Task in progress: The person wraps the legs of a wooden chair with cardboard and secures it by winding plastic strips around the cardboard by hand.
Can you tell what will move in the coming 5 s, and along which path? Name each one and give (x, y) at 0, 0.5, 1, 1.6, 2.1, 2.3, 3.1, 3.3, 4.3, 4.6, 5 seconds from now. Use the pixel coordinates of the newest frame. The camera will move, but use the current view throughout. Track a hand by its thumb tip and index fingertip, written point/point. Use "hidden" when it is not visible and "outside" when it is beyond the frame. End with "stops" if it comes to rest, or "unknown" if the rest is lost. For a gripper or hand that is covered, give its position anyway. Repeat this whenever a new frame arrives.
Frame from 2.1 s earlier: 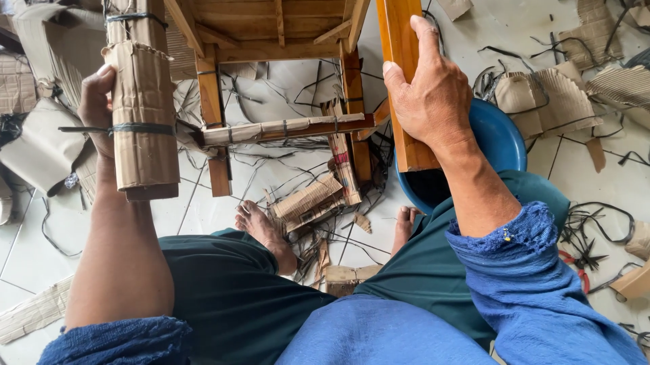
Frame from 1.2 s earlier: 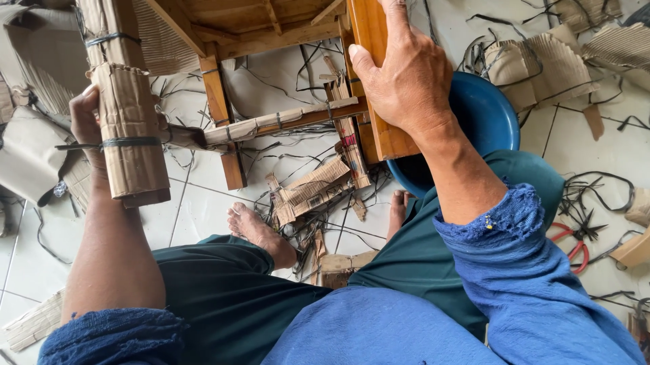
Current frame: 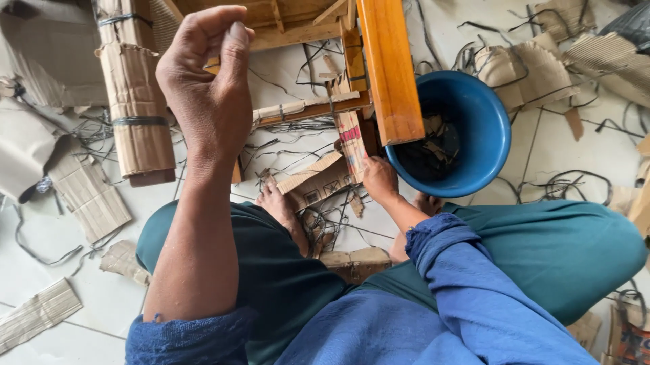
long folded cardboard piece with red print inside: (350, 134) (452, 121) outside outside outside outside outside outside (407, 19) stops
left hand: (237, 24)/(245, 15) (294, 15)/(303, 8) outside (386, 14)/(378, 9) (390, 34)/outside (386, 30)/outside (418, 77)/(425, 36) (418, 71)/(425, 37) (400, 47)/outside (377, 20)/outside (372, 11)/outside
right hand: (369, 168)/(361, 162) (472, 116)/(445, 122) (524, 17)/(486, 15) (433, 53)/(400, 39) (419, 76)/(417, 29) (417, 78)/(415, 34) (419, 73)/(405, 50) (420, 66)/(404, 48) (429, 105)/(424, 108) (415, 138)/(412, 137) (414, 140)/(409, 136)

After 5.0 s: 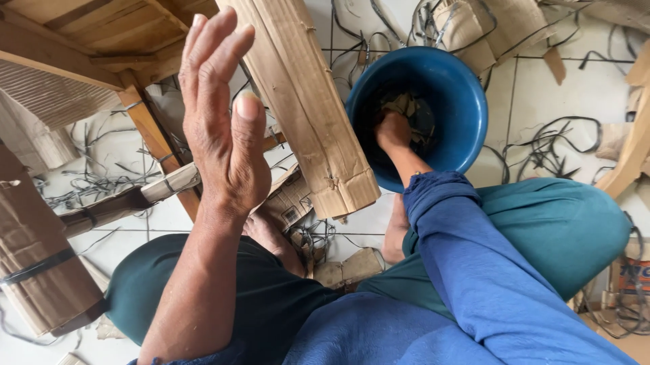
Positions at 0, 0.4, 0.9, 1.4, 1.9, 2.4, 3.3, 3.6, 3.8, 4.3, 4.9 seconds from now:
dark plastic strip: hidden (402, 73) (428, 52) (330, 77) (326, 67) (327, 77) (261, 85) (261, 87) (264, 93) (254, 83) (153, 57)
left hand: (247, 104)/(250, 35) (245, 104)/(266, 46) (286, 86)/(284, 51) (290, 103)/(306, 117) (305, 104)/(312, 112) (301, 81)/(311, 91) (267, 76)/(281, 99) (274, 80)/(274, 109) (301, 98)/(312, 96) (283, 78)/(290, 94) (197, 53)/(226, 34)
right hand: (383, 125)/(377, 121) (435, 81)/(430, 81) (464, 53)/(445, 52) (340, 93)/(326, 88) (339, 70)/(328, 58) (313, 88)/(302, 95) (390, 60)/(381, 68) (403, 54)/(399, 65) (415, 45)/(411, 61) (383, 45)/(370, 44) (383, 37)/(366, 24)

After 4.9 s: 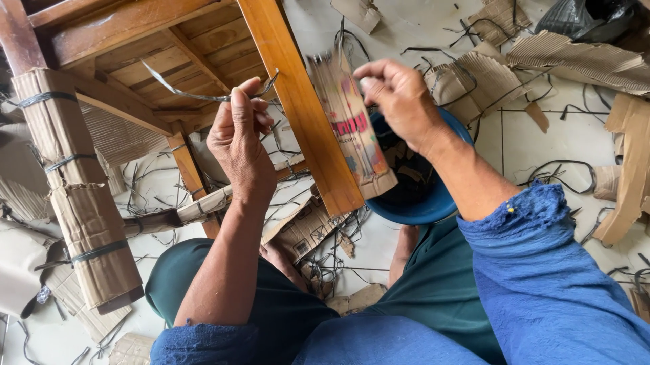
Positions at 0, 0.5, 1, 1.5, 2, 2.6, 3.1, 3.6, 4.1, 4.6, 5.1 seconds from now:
long folded cardboard piece with red print inside: (350, 127) (350, 127) (350, 127) (350, 127) (324, 104) (167, 120) (242, 89) (281, 91) (348, 114) (335, 101) (302, 87)
dark plastic strip: (208, 97) (263, 102) (382, 74) (404, 154) hidden hidden hidden hidden hidden hidden hidden
left hand: (237, 94)/(256, 84) (293, 109)/(311, 106) (314, 123)/(312, 101) (311, 120)/(315, 110) (294, 119)/(302, 113) (261, 103)/(274, 126) (302, 114)/(285, 102) (320, 128)/(307, 89) (357, 180)/(334, 104) (350, 174)/(333, 109) (349, 171)/(332, 109)
right hand: (367, 86)/(355, 78) (324, 123)/(319, 74) (392, 90)/(397, 97) (403, 161)/(404, 149) (359, 121)/(370, 130) (318, 175)/(318, 168) (329, 163)/(326, 138) (337, 158)/(331, 123) (356, 146)/(335, 124) (375, 151)/(372, 152) (392, 188)/(398, 185)

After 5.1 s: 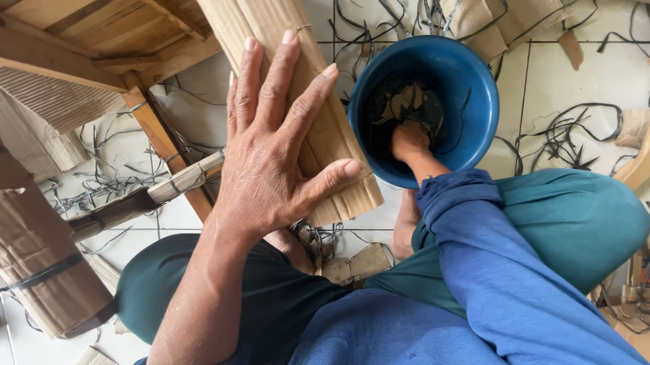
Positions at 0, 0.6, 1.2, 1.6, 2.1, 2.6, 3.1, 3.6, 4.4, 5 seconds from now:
long folded cardboard piece with red print inside: (297, 96) (291, 92) (294, 81) stops
dark plastic strip: hidden (420, 94) (346, 46) (324, 71) (251, 79) (247, 82) (295, 63) (310, 61) (299, 78) (307, 82)
left hand: (361, 165)/(334, 72) (354, 154)/(326, 64) (229, 87)/(238, 82) (272, 75)/(284, 94) (218, 74)/(238, 69) (244, 80)/(247, 40) (269, 53)/(251, 37) (304, 71)/(305, 61) (283, 68)/(290, 72) (304, 93)/(304, 88)
right hand: (395, 144)/(401, 139) (464, 77)/(466, 83) (378, 42)/(372, 51) (313, 78)/(310, 96) (351, 37)/(339, 44) (335, 40)/(329, 44) (307, 66)/(301, 75) (303, 88)/(302, 92) (302, 66)/(307, 72) (313, 66)/(316, 81)

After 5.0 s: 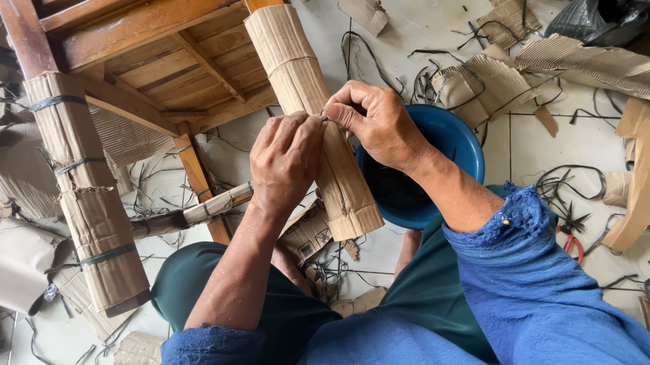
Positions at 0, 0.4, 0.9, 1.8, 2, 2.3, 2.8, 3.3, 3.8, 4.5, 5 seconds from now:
dark plastic strip: (323, 118) (316, 118) (310, 119) (332, 115) (336, 106) (339, 104) (333, 112) (350, 106) (339, 94) (341, 104) (341, 110)
left hand: (320, 124)/(321, 121) (286, 123)/(290, 135) (295, 111)/(300, 125) (321, 95)/(335, 95) (340, 78)/(345, 90) (335, 103)/(335, 102) (323, 113)/(326, 119) (341, 98)/(349, 109) (328, 98)/(337, 101) (343, 99)/(337, 112) (331, 102)/(334, 104)
right hand: (327, 107)/(329, 119) (349, 95)/(362, 110) (316, 94)/(321, 127) (346, 79)/(350, 111) (348, 78)/(346, 108) (349, 80)/(347, 111) (357, 88)/(357, 117) (334, 113)/(343, 135) (355, 102)/(363, 123) (344, 89)/(344, 90) (348, 102)/(349, 117)

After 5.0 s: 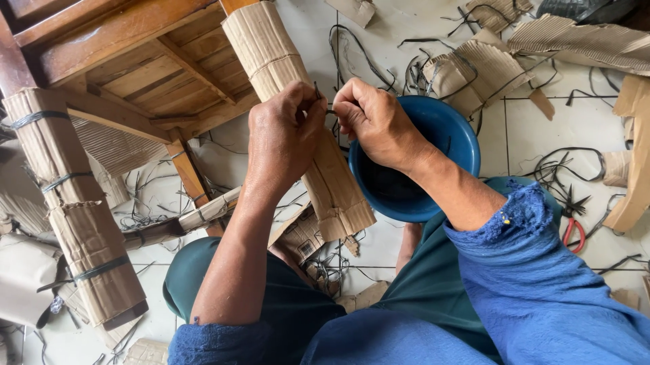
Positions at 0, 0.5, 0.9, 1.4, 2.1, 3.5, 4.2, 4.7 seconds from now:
dark plastic strip: (327, 109) (320, 108) (319, 105) (312, 113) (314, 113) (316, 112) (301, 124) (301, 124)
left hand: (316, 102)/(320, 103) (310, 100)/(313, 104) (313, 121)/(300, 79) (307, 126)/(288, 73) (307, 118)/(310, 111) (306, 128)/(304, 126) (302, 136)/(281, 115) (309, 175)/(310, 161)
right hand: (334, 101)/(336, 115) (326, 103)/(328, 103) (323, 102)/(328, 101) (323, 114)/(314, 107) (318, 110)/(318, 122) (321, 106)/(328, 114) (332, 113)/(332, 115) (336, 199)/(338, 149)

